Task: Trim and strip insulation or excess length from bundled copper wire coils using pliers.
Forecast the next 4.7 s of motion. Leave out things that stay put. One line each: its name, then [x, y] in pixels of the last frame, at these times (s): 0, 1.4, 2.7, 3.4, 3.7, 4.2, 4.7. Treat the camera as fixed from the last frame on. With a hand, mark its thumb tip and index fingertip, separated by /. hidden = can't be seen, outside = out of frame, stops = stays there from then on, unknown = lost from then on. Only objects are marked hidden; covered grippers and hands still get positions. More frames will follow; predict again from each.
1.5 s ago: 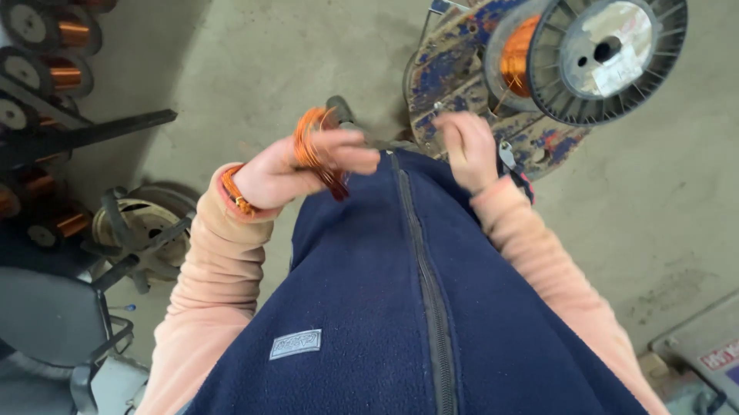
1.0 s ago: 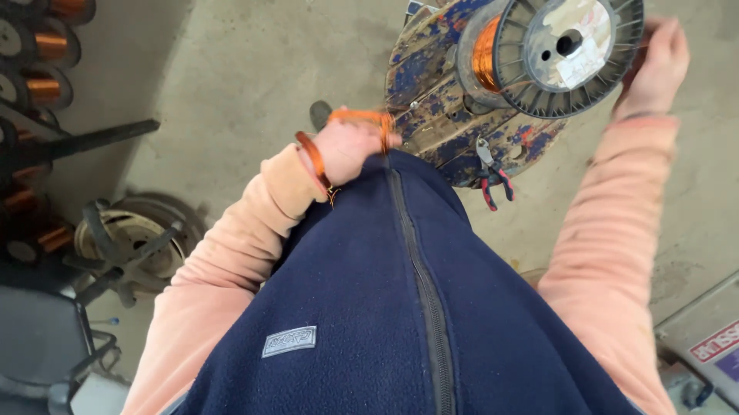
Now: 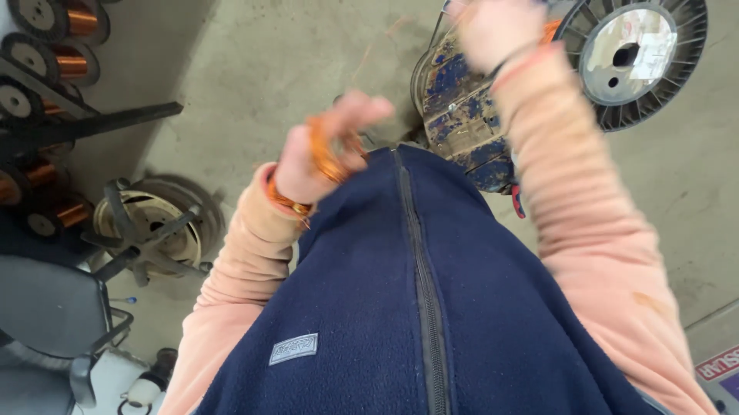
coil of copper wire: [326, 150] [342, 203] [128, 172] [285, 100] [259, 121] [232, 86] [310, 115]
left hand: [356, 152]/[365, 103] [342, 206]/[364, 180] [125, 168]/[119, 135] [307, 106]/[316, 65] [287, 128]/[291, 90] [262, 94]/[261, 49] [333, 126]/[347, 91]

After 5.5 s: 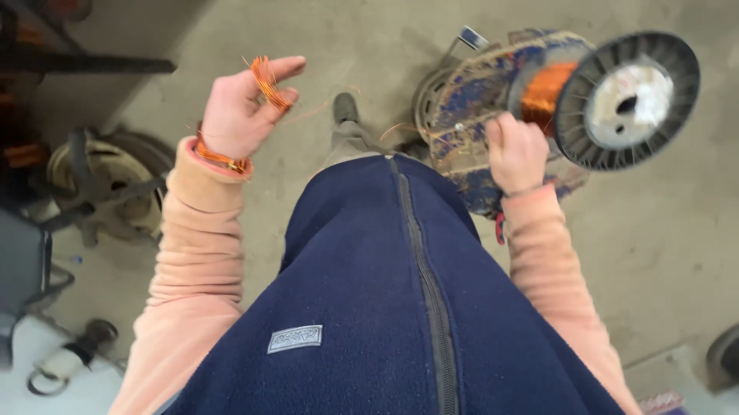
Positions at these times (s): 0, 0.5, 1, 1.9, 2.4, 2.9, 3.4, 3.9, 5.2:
coil of copper wire: [269, 84] [389, 145] [270, 133] [348, 184] [229, 160] [246, 127] [250, 135] [231, 145] [255, 131]
left hand: [295, 92]/[298, 61] [390, 162]/[417, 141] [300, 141]/[305, 102] [351, 204]/[379, 187] [268, 162]/[264, 124] [273, 132]/[279, 93] [281, 147]/[293, 117] [260, 151]/[264, 115] [289, 120]/[280, 79]
right hand: [489, 121]/[494, 129] [724, 162]/[693, 153] unknown

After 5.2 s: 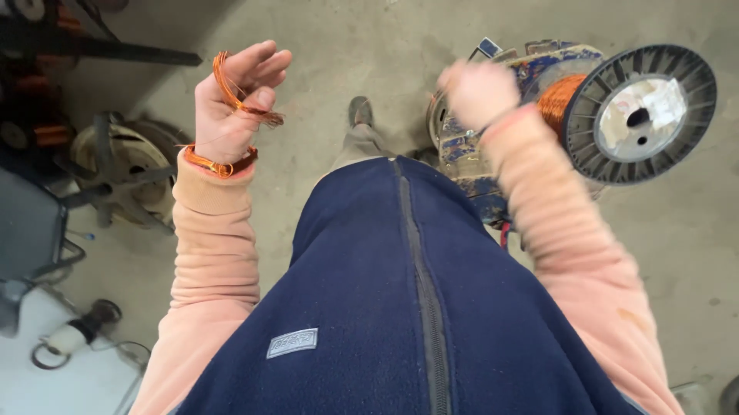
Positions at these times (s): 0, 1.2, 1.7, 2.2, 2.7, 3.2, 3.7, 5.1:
coil of copper wire: [239, 98] [270, 106] [291, 56] [357, 163] [304, 98] [409, 141] [364, 131] [360, 128]
left hand: [274, 91]/[269, 47] [287, 115]/[303, 75] [305, 68]/[309, 26] [368, 183]/[396, 154] [322, 118]/[327, 70] [412, 160]/[446, 132] [386, 141]/[399, 96] [383, 127]/[373, 84]

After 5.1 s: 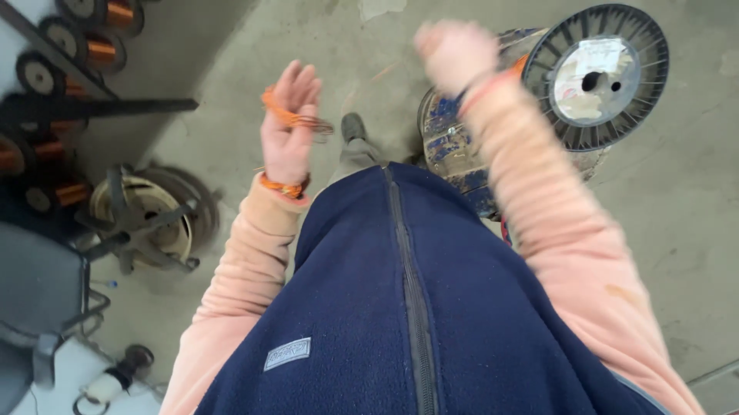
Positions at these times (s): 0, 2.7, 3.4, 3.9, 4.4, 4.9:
loose tangled copper wire: hidden [355, 87] [339, 74] [386, 104] [410, 48] [419, 59]
left hand: [314, 111]/[298, 67] [176, 113]/[123, 78] [186, 137]/[136, 98] [179, 120]/[124, 69] [176, 117]/[114, 62] [213, 134]/[168, 77]

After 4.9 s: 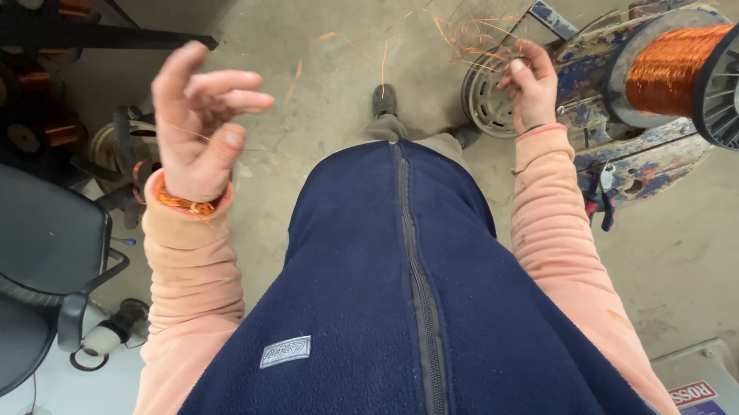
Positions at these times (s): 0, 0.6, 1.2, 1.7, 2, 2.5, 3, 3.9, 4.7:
loose tangled copper wire: [476, 40] [481, 94] [483, 129] [481, 128] [479, 120] [481, 116] [504, 114] [509, 97] [485, 91]
left hand: [240, 131]/[187, 52] [380, 160]/[393, 132] [438, 136]/[461, 130] [447, 141]/[442, 136] [445, 137]/[436, 129] [449, 138]/[451, 130] [475, 144]/[482, 136] [484, 132]/[497, 94] [461, 127]/[474, 69]
right hand: [517, 61]/[522, 42] [496, 119]/[480, 105] [479, 173]/[467, 159] [468, 171]/[473, 154] [461, 164]/[476, 163] [474, 158]/[486, 152] [485, 158]/[500, 143] [491, 146]/[513, 128] [465, 137]/[479, 118]

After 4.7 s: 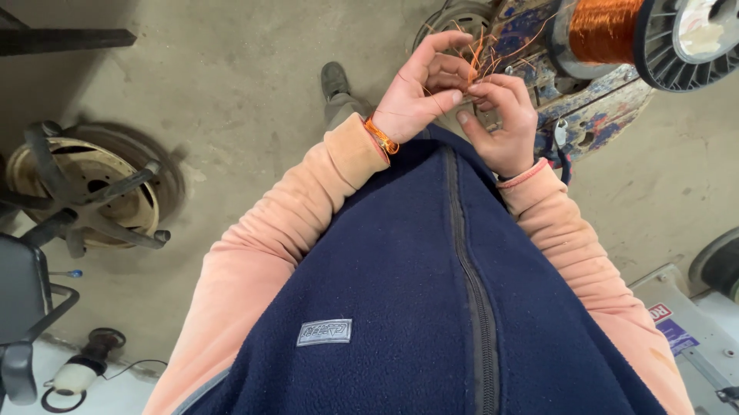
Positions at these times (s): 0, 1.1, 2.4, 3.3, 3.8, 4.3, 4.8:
loose tangled copper wire: [479, 60] [477, 87] [468, 62] [462, 51] [440, 69] [434, 64] [441, 36]
left hand: [461, 100]/[465, 39] [462, 114]/[479, 71] [456, 88]/[467, 33] [447, 58]/[461, 27] [428, 82]/[437, 65] [419, 95]/[428, 76] [412, 69]/[424, 32]
right hand: [464, 111]/[476, 89] [474, 130]/[472, 117] [448, 105]/[449, 93] [489, 89]/[491, 78] [480, 106]/[480, 94] [460, 128]/[459, 110] [475, 126]/[483, 81]

